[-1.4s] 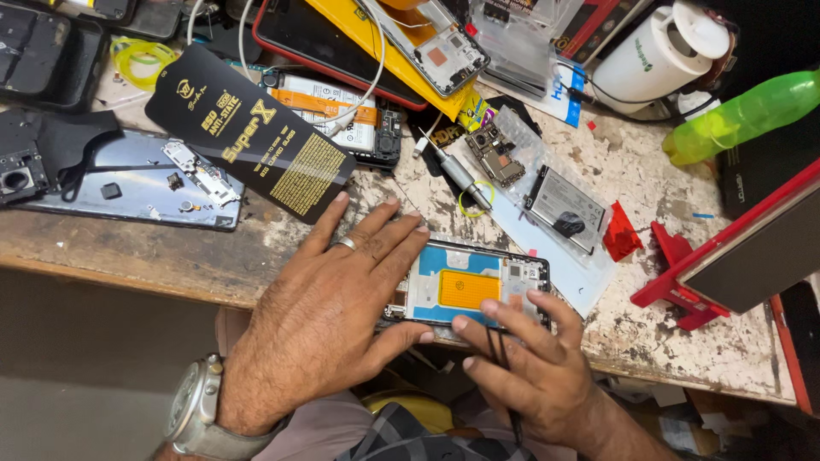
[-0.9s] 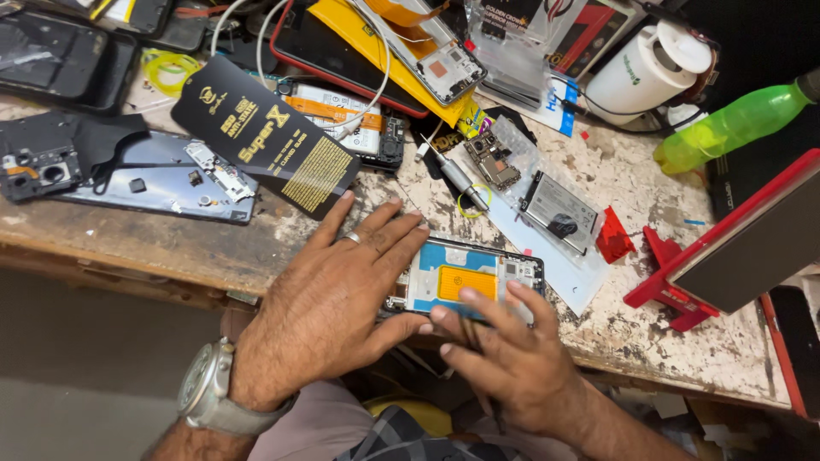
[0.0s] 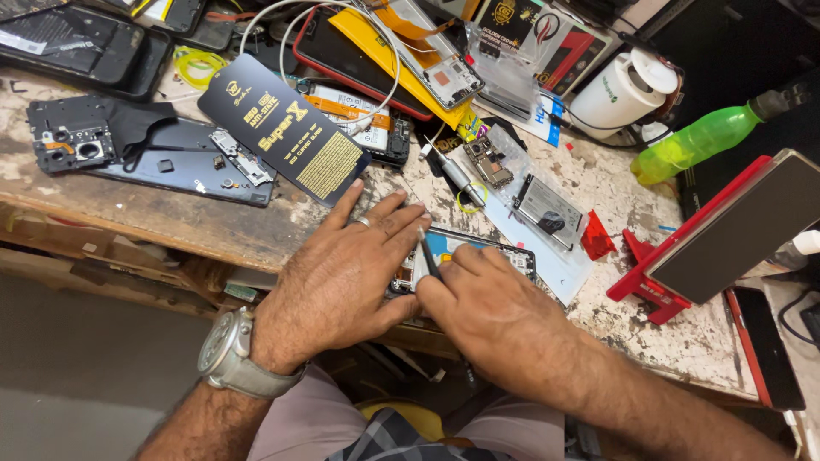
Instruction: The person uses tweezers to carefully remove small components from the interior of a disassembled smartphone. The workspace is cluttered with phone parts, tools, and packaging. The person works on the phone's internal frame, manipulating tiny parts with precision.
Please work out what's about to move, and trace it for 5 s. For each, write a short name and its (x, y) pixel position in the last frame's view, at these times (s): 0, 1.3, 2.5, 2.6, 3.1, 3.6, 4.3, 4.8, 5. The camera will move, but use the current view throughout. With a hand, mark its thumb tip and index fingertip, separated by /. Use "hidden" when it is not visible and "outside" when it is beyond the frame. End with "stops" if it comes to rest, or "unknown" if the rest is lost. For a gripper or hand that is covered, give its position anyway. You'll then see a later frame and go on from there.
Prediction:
black tweezers: (433, 271) (489, 316) (464, 312) stops
phone frame with blue and orange interior: (446, 256) (471, 268) stops
right hand: (448, 320)/(445, 304) (480, 324)/(488, 300) (470, 332)/(473, 312) (470, 333)/(476, 313) (473, 332)/(480, 317) (469, 337)/(476, 319) (465, 342)/(471, 321) (461, 344)/(469, 324) (465, 343)/(476, 322)

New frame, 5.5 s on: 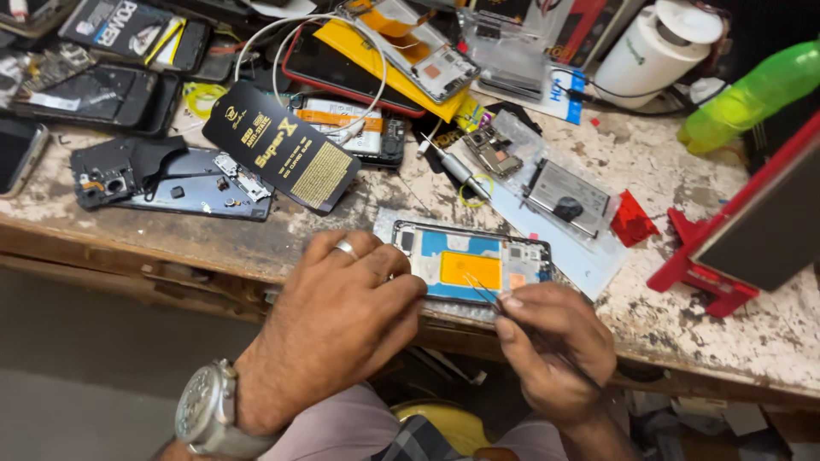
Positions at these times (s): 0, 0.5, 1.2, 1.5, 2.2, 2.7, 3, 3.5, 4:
black tweezers: (528, 329) (576, 338) (644, 323) (640, 323) (586, 346) (495, 314) stops
left hand: (413, 314)/(408, 294) (428, 312)/(425, 305) (447, 315)/(443, 300) (441, 313)/(440, 298) (428, 318)/(434, 289) (415, 316)/(423, 290) (413, 319)/(423, 290) (414, 321)/(422, 290) (415, 324)/(417, 299)
right hand: (502, 320)/(512, 309) (533, 321)/(546, 307) (622, 311)/(626, 292) (618, 310)/(622, 290) (548, 325)/(552, 299) (450, 333)/(463, 302) stops

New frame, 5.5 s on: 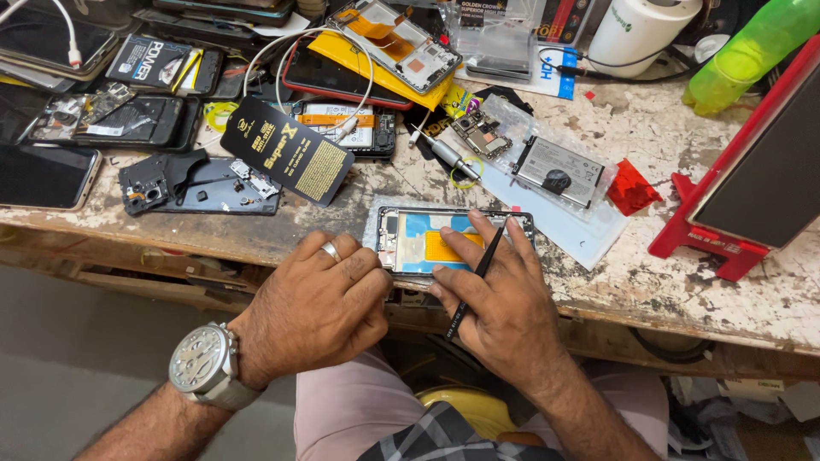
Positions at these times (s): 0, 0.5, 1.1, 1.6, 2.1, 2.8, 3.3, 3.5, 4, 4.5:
black tweezers: (475, 282) (478, 278) (477, 277) (477, 280) (479, 279) (481, 274) (483, 268) (481, 258) (492, 283) (471, 301)
left hand: (377, 307)/(377, 285) (389, 313)/(392, 294) (390, 292)/(393, 275) (368, 292)/(373, 275) (351, 306)/(361, 282) (362, 322)/(344, 291) (376, 250)/(371, 214) (375, 244)/(372, 209) (334, 301)/(337, 292) (374, 289)/(353, 249)
right hand: (435, 294)/(440, 272) (434, 295)/(440, 275) (435, 295)/(440, 273) (435, 294)/(440, 274) (437, 293)/(441, 274) (434, 283)/(443, 270) (436, 282)/(442, 264) (440, 279)/(448, 254) (470, 285)/(473, 270) (449, 301)/(449, 277)

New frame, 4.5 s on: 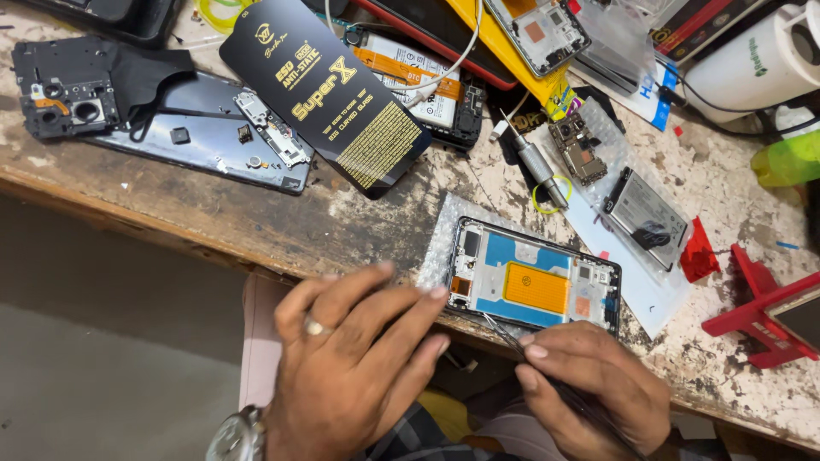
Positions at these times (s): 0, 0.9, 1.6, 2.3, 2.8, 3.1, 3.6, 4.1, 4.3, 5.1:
black tweezers: (564, 388) (549, 379) (547, 382) (546, 384) (549, 386) (537, 382) (546, 382) (544, 384) (552, 383) (542, 382)
left hand: (436, 344)/(430, 293) (445, 313)/(471, 219) (442, 311)/(473, 216) (442, 312)/(473, 213) (443, 310)/(476, 213) (443, 312)/(475, 212) (442, 313)/(474, 214) (441, 312)/(475, 214) (444, 310)/(475, 211) (442, 310)/(481, 209)
right hand: (519, 370)/(539, 350) (508, 359)/(521, 338) (506, 358)/(526, 341) (507, 359)/(526, 346) (506, 356)/(525, 344) (496, 356)/(515, 344) (504, 364)/(518, 345) (500, 352)/(518, 342) (504, 359)/(519, 345) (497, 353)/(511, 342)

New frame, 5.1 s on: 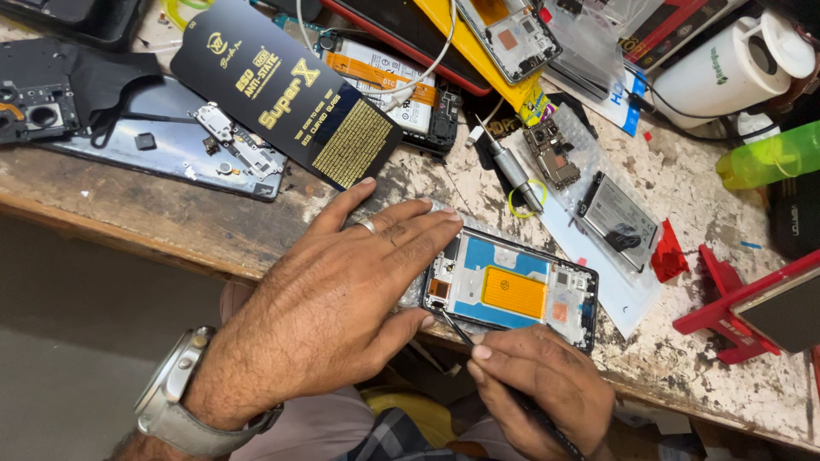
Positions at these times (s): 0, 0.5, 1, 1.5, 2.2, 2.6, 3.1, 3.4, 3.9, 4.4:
black tweezers: (512, 388) (508, 387) (532, 366) (610, 413) (638, 410) (639, 403) (624, 390) (558, 399) (517, 356) (521, 355)
phone frame with blue and orange interior: (510, 289) (509, 290) (505, 290) (505, 290) (505, 290) (505, 290) (505, 290) (502, 283) (492, 278) (497, 278)
left hand: (414, 319)/(450, 219) (416, 323)/(448, 223) (438, 340)/(453, 255) (441, 357)/(443, 339) (434, 356)/(444, 334) (454, 340)/(455, 320) (451, 350)/(448, 327) (458, 346)/(456, 326) (452, 338)/(449, 329) (446, 343)/(445, 334)
right hand: (469, 360)/(482, 350) (466, 363)/(482, 349) (535, 368)/(548, 361) (565, 381)/(581, 373) (600, 391)/(612, 378) (604, 386)/(619, 372) (585, 368)/(596, 356) (518, 371)/(532, 361) (486, 344)/(501, 331) (487, 343)/(504, 333)

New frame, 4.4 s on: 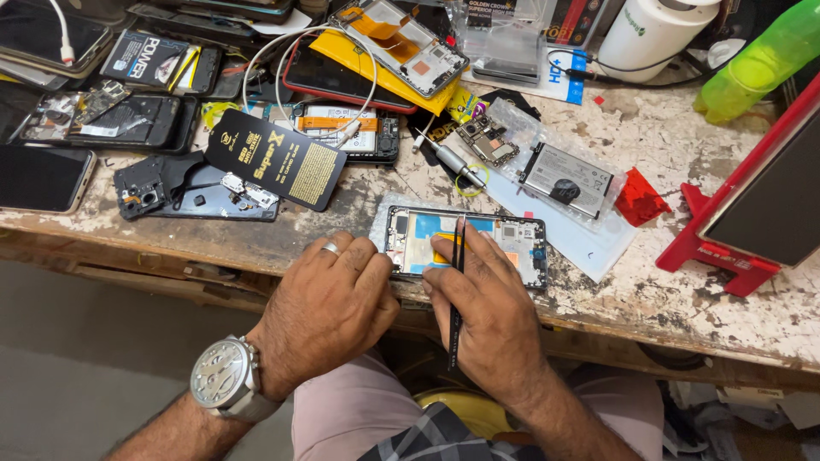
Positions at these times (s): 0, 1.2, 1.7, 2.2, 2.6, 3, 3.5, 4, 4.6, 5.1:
black tweezers: (456, 292) (460, 296) (459, 293) (460, 294) (461, 292) (458, 296) (457, 295) (502, 258) stops
left hand: (386, 287)/(375, 277) (391, 298)/(395, 283) (401, 287)/(401, 270) (399, 289)/(395, 277) (390, 286)/(377, 273) (389, 284)/(362, 278) (392, 273)/(365, 272) (398, 274)/(377, 257) stops
right hand: (430, 288)/(432, 275) (440, 295)/(440, 276) (439, 293)/(442, 280) (437, 292)/(439, 275) (434, 290)/(438, 276) (431, 289)/(435, 278) (428, 293)/(432, 277) (443, 293)/(483, 240) stops

